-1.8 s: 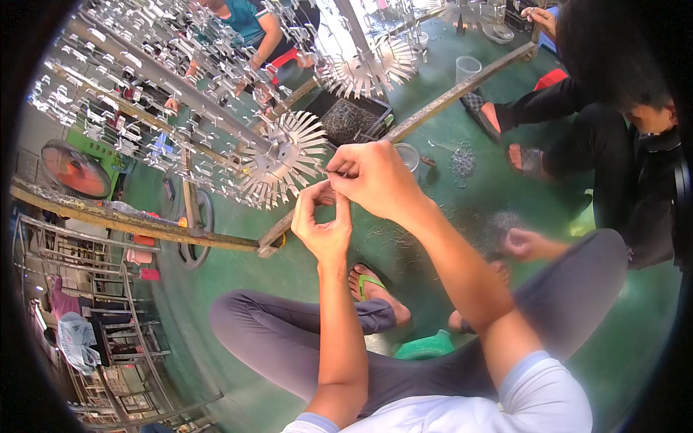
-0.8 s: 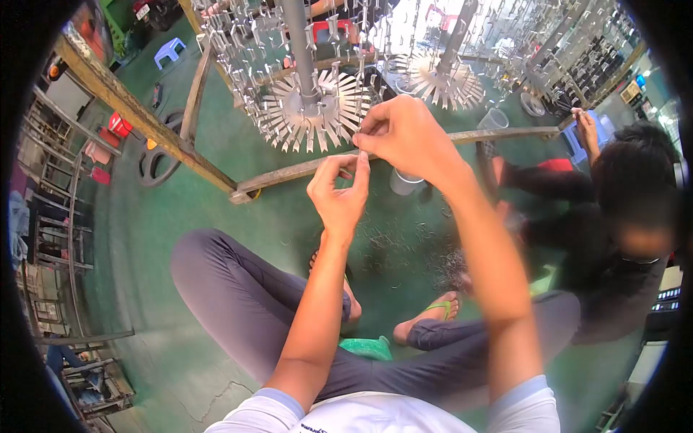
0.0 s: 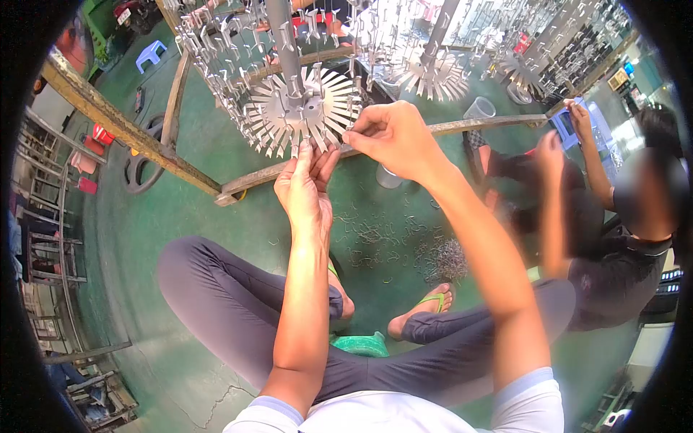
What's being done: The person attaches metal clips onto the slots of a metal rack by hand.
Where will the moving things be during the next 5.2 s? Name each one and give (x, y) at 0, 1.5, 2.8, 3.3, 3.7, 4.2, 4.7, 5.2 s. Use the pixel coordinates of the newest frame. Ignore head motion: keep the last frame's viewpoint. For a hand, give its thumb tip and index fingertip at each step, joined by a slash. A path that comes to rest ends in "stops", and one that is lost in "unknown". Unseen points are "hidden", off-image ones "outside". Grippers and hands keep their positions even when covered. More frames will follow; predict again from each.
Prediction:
left hand: (303, 145)/(315, 141) (311, 145)/(321, 145) (312, 148)/(324, 148) (312, 147)/(324, 144) (317, 144)/(327, 145) (310, 148)/(324, 151) (310, 148)/(327, 157) (309, 149)/(324, 158)
right hand: (351, 137)/(356, 136) (350, 136)/(352, 131) (350, 137)/(356, 133) (350, 114)/(357, 77) (354, 80)/(365, 61) (359, 61)/(372, 47) outside unknown

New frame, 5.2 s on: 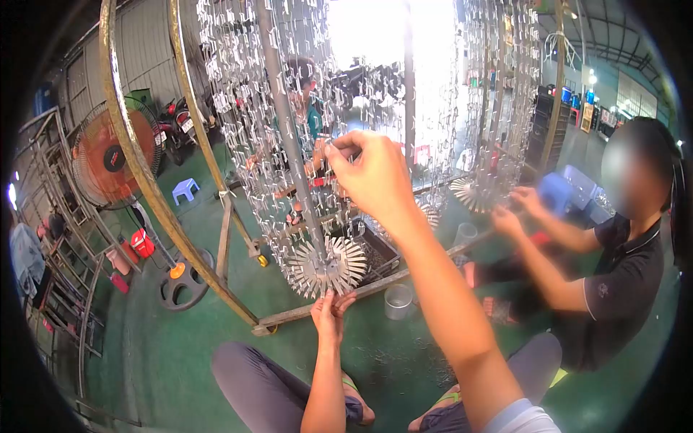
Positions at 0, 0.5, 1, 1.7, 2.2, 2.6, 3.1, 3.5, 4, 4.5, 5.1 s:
small metal clip: (328, 145) (359, 216) (352, 255) (374, 265) (358, 280) (356, 279) (363, 269) (354, 278) stops
right hand: (335, 152)/(341, 153) (365, 225)/(366, 217) (351, 264)/(350, 251) (375, 270)/(378, 273) (357, 282)/(365, 279) stops

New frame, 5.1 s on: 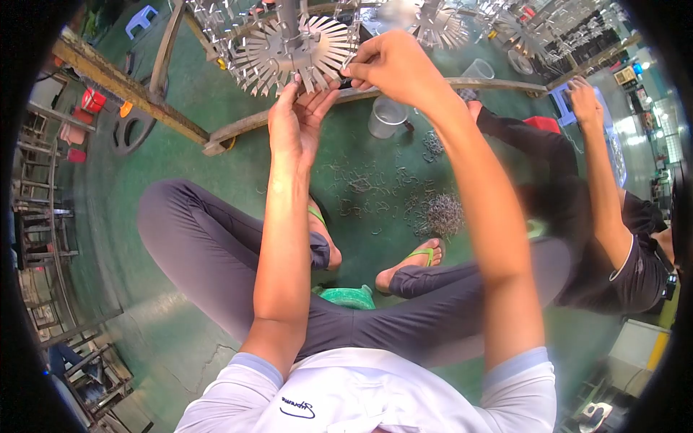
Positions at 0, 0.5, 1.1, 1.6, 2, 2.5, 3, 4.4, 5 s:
small metal clip: (344, 69) (359, 69) (372, 63) (337, 74) (340, 56) (369, 61) (402, 72) (373, 61) (367, 69)
left hand: (292, 80)/(307, 77) (278, 96)/(316, 97) (369, 66)/(357, 53) (339, 75)/(335, 80) (336, 64)/(328, 61) (366, 65)/(355, 56) (399, 77)/(393, 64) (372, 65)/(362, 57) (362, 68)/(354, 59)
right hand: (349, 68)/(354, 70) (363, 74)/(373, 73) (373, 74)/(376, 70) (374, 68)/(379, 68) (367, 72)/(373, 71) (372, 79)/(374, 73) (400, 86)/(394, 86) (398, 144)/(403, 144) (372, 91)/(374, 80)

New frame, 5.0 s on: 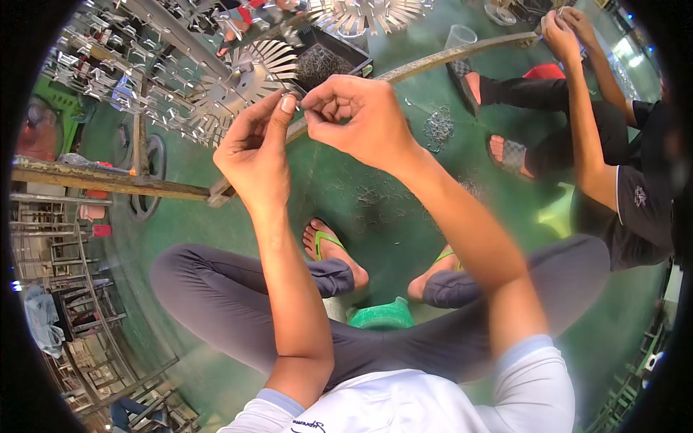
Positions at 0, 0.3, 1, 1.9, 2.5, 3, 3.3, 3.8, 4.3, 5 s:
small metal clip: (295, 100) (302, 106) (287, 104) (268, 100) (274, 97) hidden hidden hidden hidden hidden
left hand: (286, 101)/(278, 93) (310, 122)/(300, 108) (299, 118)/(293, 117) (239, 126)/(257, 118) (248, 122)/(266, 114) (258, 112)/(277, 108) (259, 115)/(277, 113) (262, 111)/(283, 111) (271, 120)/(299, 148) (247, 105)/(275, 129)
right hand: (310, 121)/(310, 106) (310, 110)/(307, 98) (284, 100)/(292, 93) (272, 101)/(277, 94) (280, 96)/(285, 93) (278, 70)/(283, 52) (261, 58)/(263, 30) (241, 43)/(259, 31) (233, 39)/(256, 27) (238, 41)/(252, 34)

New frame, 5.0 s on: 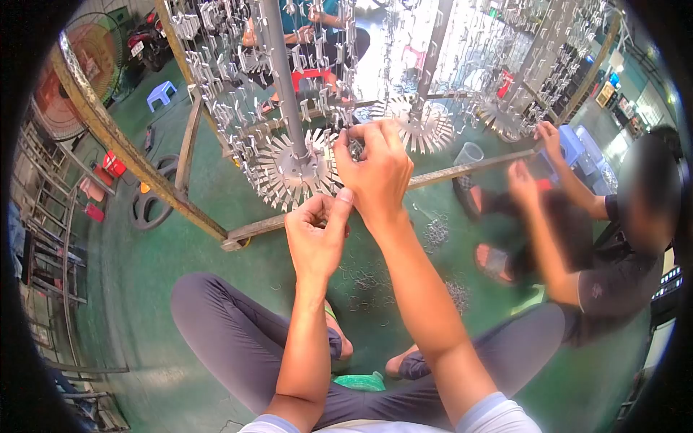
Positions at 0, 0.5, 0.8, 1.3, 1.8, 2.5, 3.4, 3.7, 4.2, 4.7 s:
small metal clip: (344, 132) (327, 153) (351, 158) (366, 170) (370, 167) (363, 177) (361, 175) (354, 197) (360, 206) (342, 200)
left hand: (344, 191)/(349, 212) (316, 182)/(320, 191) (344, 165)/(334, 160) (364, 171)/(355, 167) (365, 169)/(355, 169) (362, 176)/(355, 175) (359, 180)/(359, 177) (356, 195)/(345, 189) (361, 207)/(355, 199) (335, 200)/(338, 195)
right hand: (345, 139)/(356, 139) (331, 161)/(341, 162) (345, 164)/(355, 165) (361, 181)/(369, 175) (384, 191)/(385, 163) (361, 206)/(361, 195) (349, 220)/(350, 208) (350, 215)/(356, 209) (357, 210)/(363, 210) (381, 228)/(388, 224)

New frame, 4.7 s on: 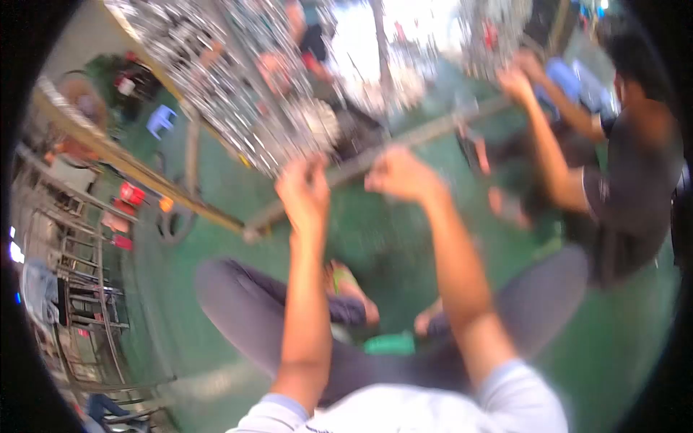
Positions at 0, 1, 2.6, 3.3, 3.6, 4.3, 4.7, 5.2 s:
small metal clip: (322, 160) hidden hidden (321, 158) (327, 161) (332, 174) (322, 163) (316, 151)
thin wire hook: hidden hidden hidden hidden (363, 153) (329, 164) (319, 159) (317, 148)
left hand: (316, 161)/(317, 156) (327, 145)/(321, 142) unknown
right hand: (370, 181)/(378, 178) (441, 256)/(445, 255) (432, 233)/(437, 231) (426, 221)/(432, 218) (370, 161)/(370, 155) (336, 169)/(334, 158) (325, 161)/(327, 154) (320, 150)/(322, 145)

